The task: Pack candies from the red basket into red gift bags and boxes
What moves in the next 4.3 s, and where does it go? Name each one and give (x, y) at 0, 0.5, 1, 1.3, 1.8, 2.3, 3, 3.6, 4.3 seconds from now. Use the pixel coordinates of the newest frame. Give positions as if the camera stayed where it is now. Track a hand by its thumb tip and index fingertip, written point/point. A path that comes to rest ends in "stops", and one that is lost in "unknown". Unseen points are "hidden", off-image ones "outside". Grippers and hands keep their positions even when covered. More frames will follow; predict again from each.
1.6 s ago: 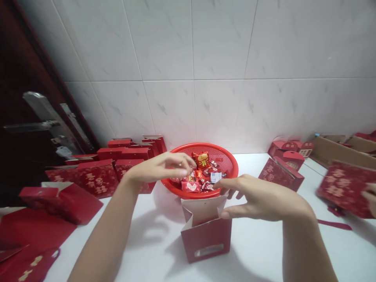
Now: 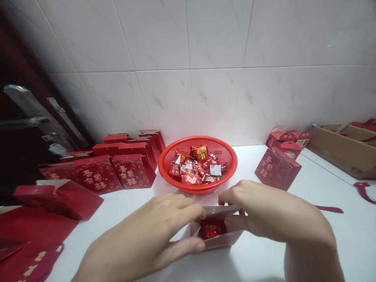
red gift bag with window: (215, 229) (209, 207) (207, 204) (208, 203) (207, 203) (206, 205) (259, 180) (291, 161) (293, 162)
left hand: (203, 240)/(207, 226) (203, 225)/(205, 207) (200, 218)/(207, 201) (194, 203)/(205, 199) (193, 185)/(196, 186) (196, 191)/(194, 194) (195, 177)/(196, 175) (196, 173)/(195, 174) (192, 171)/(195, 165)
right hand: (233, 215)/(233, 222) (231, 203)/(223, 204) (221, 201)/(216, 198) (224, 211)/(217, 197) (223, 184)/(223, 194) (216, 185)/(224, 193) (275, 159)/(289, 171) (303, 150)/(301, 149) (216, 157)/(217, 159)

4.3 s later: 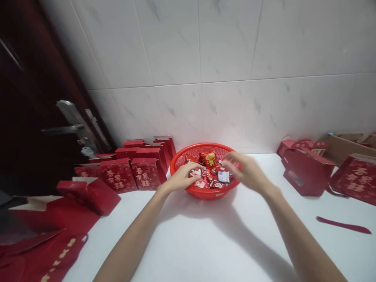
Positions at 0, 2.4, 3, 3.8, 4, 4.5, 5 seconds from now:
red gift bag with gold characters: (147, 174) (160, 206) (205, 210) (197, 223) stops
left hand: (202, 175)/(204, 170) (147, 176)/(152, 175) (196, 193)/(205, 196) (195, 190)/(195, 172) (191, 186)/(200, 170) (201, 161)/(206, 146) (203, 185)/(210, 177)
right hand: (224, 164)/(225, 166) (202, 195)/(199, 189) (207, 191)/(202, 180) (213, 171)/(211, 171) (211, 178)/(209, 172) (209, 187)/(200, 183) (215, 176)/(219, 162)

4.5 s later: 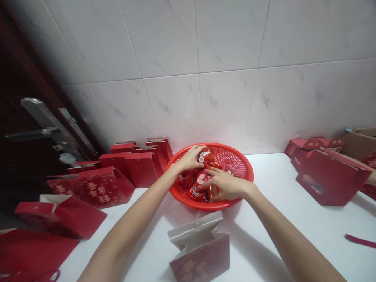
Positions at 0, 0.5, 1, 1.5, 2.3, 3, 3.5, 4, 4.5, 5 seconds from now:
dark red and gold snack packet: hidden hidden hidden hidden hidden hidden hidden (200, 160) (220, 158) (223, 158)
left hand: (202, 166)/(208, 148) (205, 195)/(212, 185) (202, 176)/(204, 177) (213, 198)/(208, 187) (200, 170)/(203, 169) (201, 166)/(207, 170) (183, 177)/(190, 170) (202, 165)/(198, 150) (194, 186)/(193, 176) (202, 170)/(199, 165)
right hand: (213, 200)/(202, 194) (219, 183)/(223, 165) (227, 168)/(224, 167) (219, 188)/(218, 179) (231, 165)/(227, 161) (224, 172)/(221, 169) (221, 160)/(217, 160) (205, 161)/(203, 153) (225, 155)/(222, 151) (228, 151)/(226, 151)

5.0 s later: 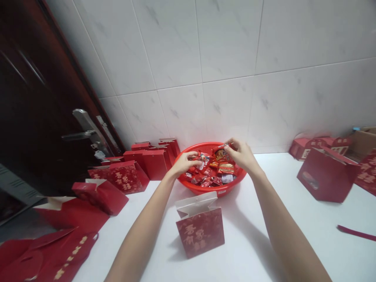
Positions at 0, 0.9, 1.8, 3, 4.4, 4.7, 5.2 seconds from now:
left hand: (203, 164)/(202, 160) (202, 185)/(205, 183) (207, 179)/(211, 178) (210, 184)/(212, 182) (212, 164)/(213, 156) (205, 163)/(209, 158) (196, 175)/(205, 178)
right hand: (225, 148)/(224, 148) (224, 144)/(223, 144) (225, 144)/(224, 144) (225, 144)/(224, 146) (230, 142)/(229, 143) (229, 144)/(228, 144) (227, 146)/(226, 145)

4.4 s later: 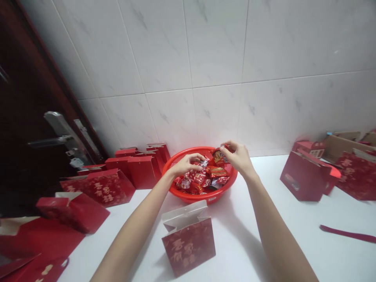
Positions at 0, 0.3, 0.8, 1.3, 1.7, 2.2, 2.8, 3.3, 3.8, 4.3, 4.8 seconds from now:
dark red and gold snack packet: (218, 156) (217, 158) (216, 159) (215, 159) (215, 158) (216, 158) (216, 159) (216, 159) (216, 160) (213, 169) (213, 171)
left hand: (202, 170)/(204, 162) (196, 169)/(200, 164) (187, 182)/(196, 184) (196, 198)/(202, 194) (198, 194)/(201, 194) (207, 171)/(204, 174) (208, 174)/(198, 175) (206, 194)/(211, 191) (199, 196)/(203, 197) (196, 195)/(196, 194) (192, 197)/(195, 194)
right hand: (220, 148)/(220, 149) (219, 149)/(218, 150) (217, 151)/(217, 151) (216, 151)/(216, 151) (217, 151)/(216, 152) (218, 151)/(217, 151) (218, 151)/(217, 151) (218, 152)/(217, 152) (217, 153)/(216, 154) (214, 163)/(212, 164) (214, 165)/(212, 166)

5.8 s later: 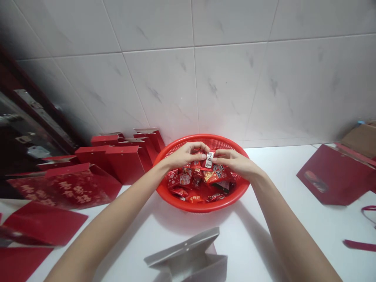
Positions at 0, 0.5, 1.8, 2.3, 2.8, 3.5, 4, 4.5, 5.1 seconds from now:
small red candy with white label: (209, 161) (211, 162) (212, 159) (208, 159) (207, 164) (205, 172) hidden hidden hidden
red and white patterned candy: hidden hidden hidden (192, 159) (195, 159) (197, 160) (199, 153) (200, 153) (203, 149)
right hand: (210, 159)/(209, 161) (211, 162)/(217, 166) (211, 158)/(215, 160) (207, 159)/(212, 159) (201, 160)/(205, 161) (199, 163)/(205, 162) (193, 165)/(203, 158) (190, 164)/(196, 153) (201, 152)/(205, 148)

